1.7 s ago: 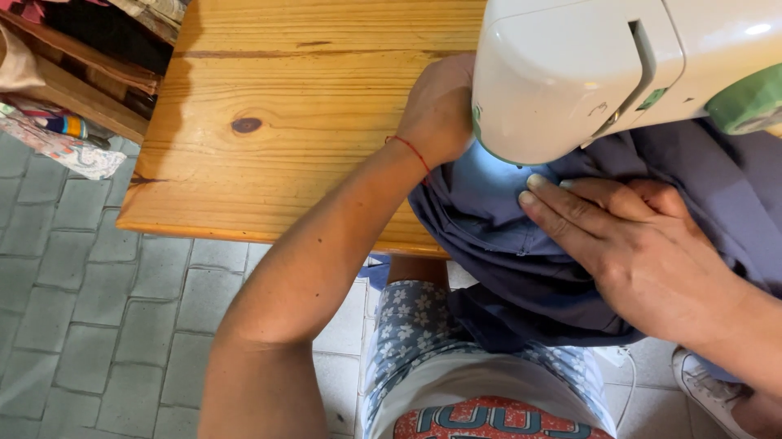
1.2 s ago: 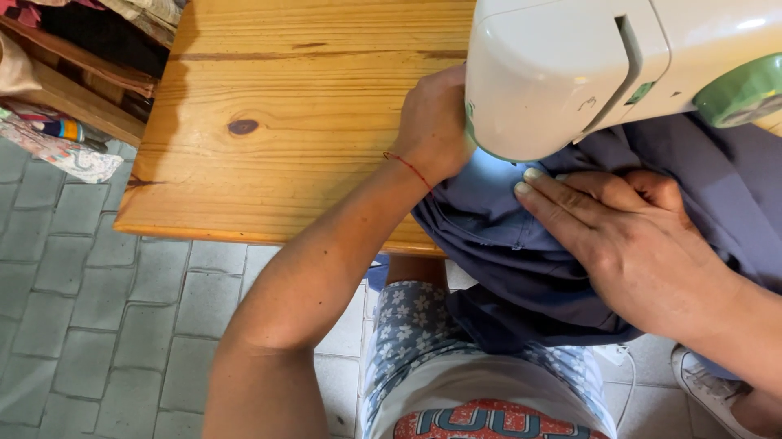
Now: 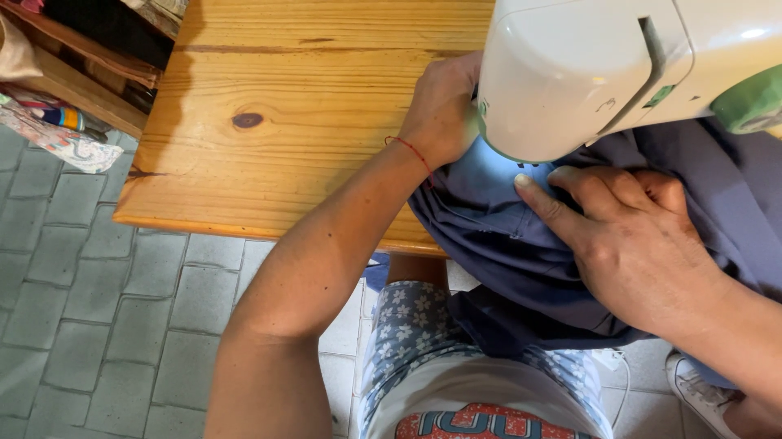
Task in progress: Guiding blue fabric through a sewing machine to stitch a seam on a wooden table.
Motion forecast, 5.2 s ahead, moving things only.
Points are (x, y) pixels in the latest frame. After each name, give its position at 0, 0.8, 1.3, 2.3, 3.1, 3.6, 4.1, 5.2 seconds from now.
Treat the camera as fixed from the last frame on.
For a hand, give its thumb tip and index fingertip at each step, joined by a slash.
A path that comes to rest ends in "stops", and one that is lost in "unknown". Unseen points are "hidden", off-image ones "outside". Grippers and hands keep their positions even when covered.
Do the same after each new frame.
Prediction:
dark blue fabric: (553, 254) (558, 257) (557, 253) (558, 250) (555, 246) (555, 259) (542, 270) (551, 253)
left hand: (489, 99)/(494, 104) (495, 111)/(517, 93) (488, 100)/(499, 98) (488, 96)/(494, 96) (508, 104)/(509, 56) (512, 109)/(512, 80) (501, 102)/(503, 92) (484, 100)/(506, 102)
right hand: (591, 231)/(527, 184) (598, 236)/(529, 191) (587, 231)/(533, 189) (574, 224)/(531, 185) (580, 220)/(551, 161) (576, 191)/(568, 140) (554, 225)/(512, 200) (557, 217)/(527, 195)

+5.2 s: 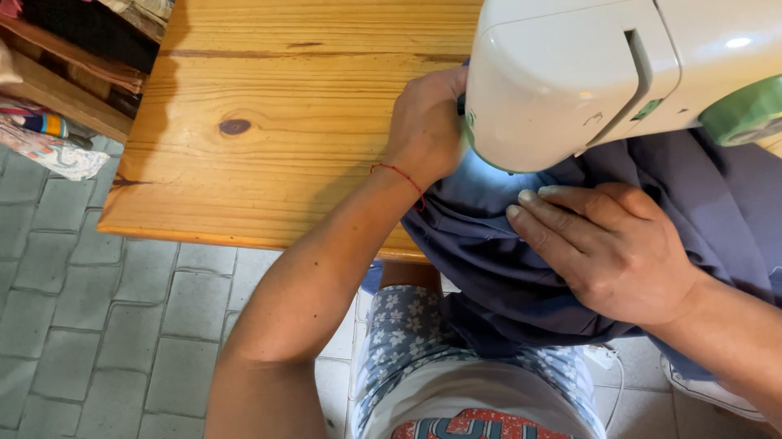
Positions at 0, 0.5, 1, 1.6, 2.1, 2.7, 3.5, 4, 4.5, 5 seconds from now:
left hand: (470, 110)/(492, 113) (474, 109)/(489, 114) (465, 111)/(481, 113) (463, 108)/(484, 110) (472, 106)/(496, 92) (477, 205)/(481, 161) (469, 211)/(474, 186) (473, 117)/(489, 120) (483, 107)/(490, 114) (485, 108)/(488, 113)
right hand: (543, 231)/(513, 209) (544, 226)/(510, 205) (549, 216)/(510, 197) (550, 215)/(511, 195) (548, 210)/(512, 191) (552, 233)/(518, 210) (551, 240)/(519, 216) (544, 232)/(512, 210) (550, 225)/(516, 202) (556, 220)/(519, 189)

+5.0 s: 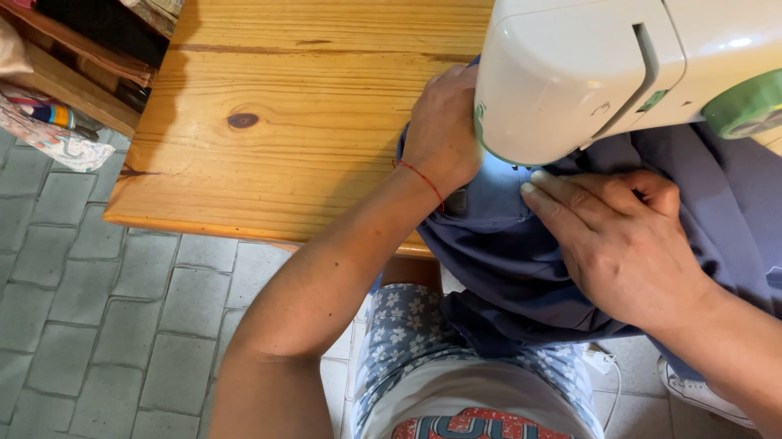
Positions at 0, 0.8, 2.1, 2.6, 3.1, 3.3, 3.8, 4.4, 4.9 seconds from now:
dark blue fabric: (546, 252) (547, 251) (550, 252) (549, 249) (533, 269) (535, 265) (537, 261) (540, 257) (541, 254)
left hand: (495, 105)/(498, 111) (502, 200)/(502, 177) (481, 107)/(475, 119) (490, 110)/(486, 118) (496, 109)/(489, 115) (490, 110)/(487, 117) (496, 111)/(489, 117) (493, 110)/(495, 113) (499, 110)/(489, 114)
right hand: (563, 216)/(527, 185) (580, 205)/(571, 147) (579, 217)/(538, 177) (574, 207)/(542, 173) (545, 233)/(517, 207) (547, 218)/(521, 199) (532, 211)/(524, 196) (549, 210)/(529, 193) (543, 202)/(529, 190)

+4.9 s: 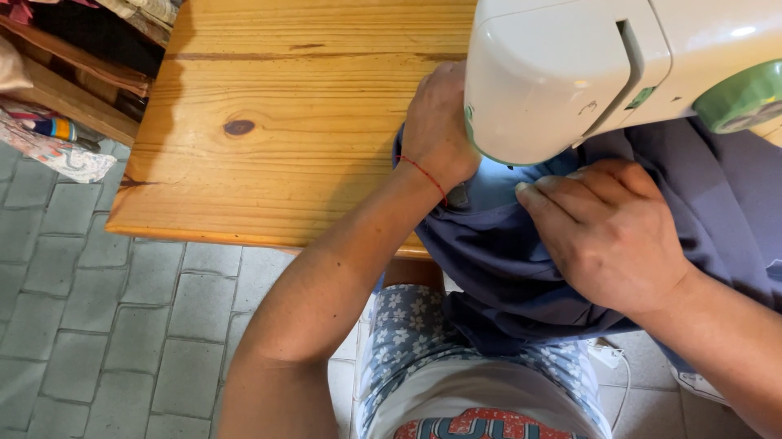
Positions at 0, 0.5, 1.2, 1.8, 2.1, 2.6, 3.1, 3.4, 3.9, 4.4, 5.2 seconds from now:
left hand: (489, 107)/(479, 112) (489, 104)/(478, 106) (488, 176)/(488, 152) (484, 216)/(511, 191) (472, 208)/(510, 197) (475, 219)/(499, 208) (474, 108)/(467, 115) (486, 101)/(475, 111) (490, 105)/(484, 103) (485, 101)/(483, 100) (485, 95)/(475, 96)
right hand: (534, 200)/(521, 188) (536, 192)/(524, 185) (530, 214)/(529, 186) (550, 238)/(524, 220) (559, 248)/(550, 257) (560, 244)/(515, 197) (565, 245)/(522, 198) (567, 245)/(522, 198) (570, 244)/(524, 195) (568, 240)/(524, 192) (578, 234)/(525, 184)

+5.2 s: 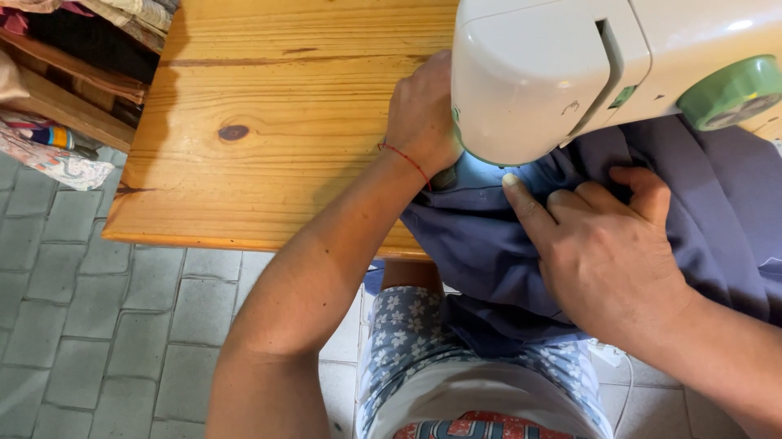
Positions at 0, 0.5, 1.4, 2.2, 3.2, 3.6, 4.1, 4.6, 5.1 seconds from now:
left hand: (474, 96)/(464, 97) (473, 92)/(464, 95) (445, 178)/(478, 171) (450, 185)/(482, 175) (444, 176)/(486, 171) (440, 170)/(481, 168) (439, 168)/(483, 167) (456, 183)/(483, 175) (450, 178)/(478, 173)
right hand: (569, 233)/(515, 184) (576, 228)/(515, 184) (561, 225)/(521, 178) (568, 200)/(532, 156) (564, 197)/(532, 145) (563, 199)/(529, 147) (562, 204)/(534, 158) (558, 208)/(527, 149) (558, 206)/(527, 149)

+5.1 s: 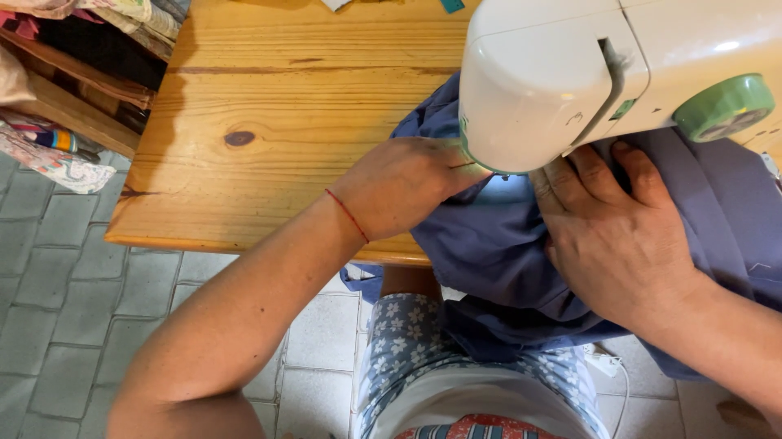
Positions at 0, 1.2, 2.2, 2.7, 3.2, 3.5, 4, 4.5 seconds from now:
left hand: (457, 183)/(484, 178) (458, 174)/(475, 179) (453, 171)/(489, 164) (460, 196)/(482, 179) (466, 236)/(485, 177) (470, 233)/(486, 174) (462, 233)/(483, 171) (453, 256)/(485, 166)
right hand: (562, 211)/(532, 156) (559, 206)/(533, 158) (557, 224)/(540, 165) (556, 215)/(535, 183) (562, 224)/(533, 182) (562, 223)/(533, 180) (561, 222)/(532, 178) (563, 232)/(532, 181)

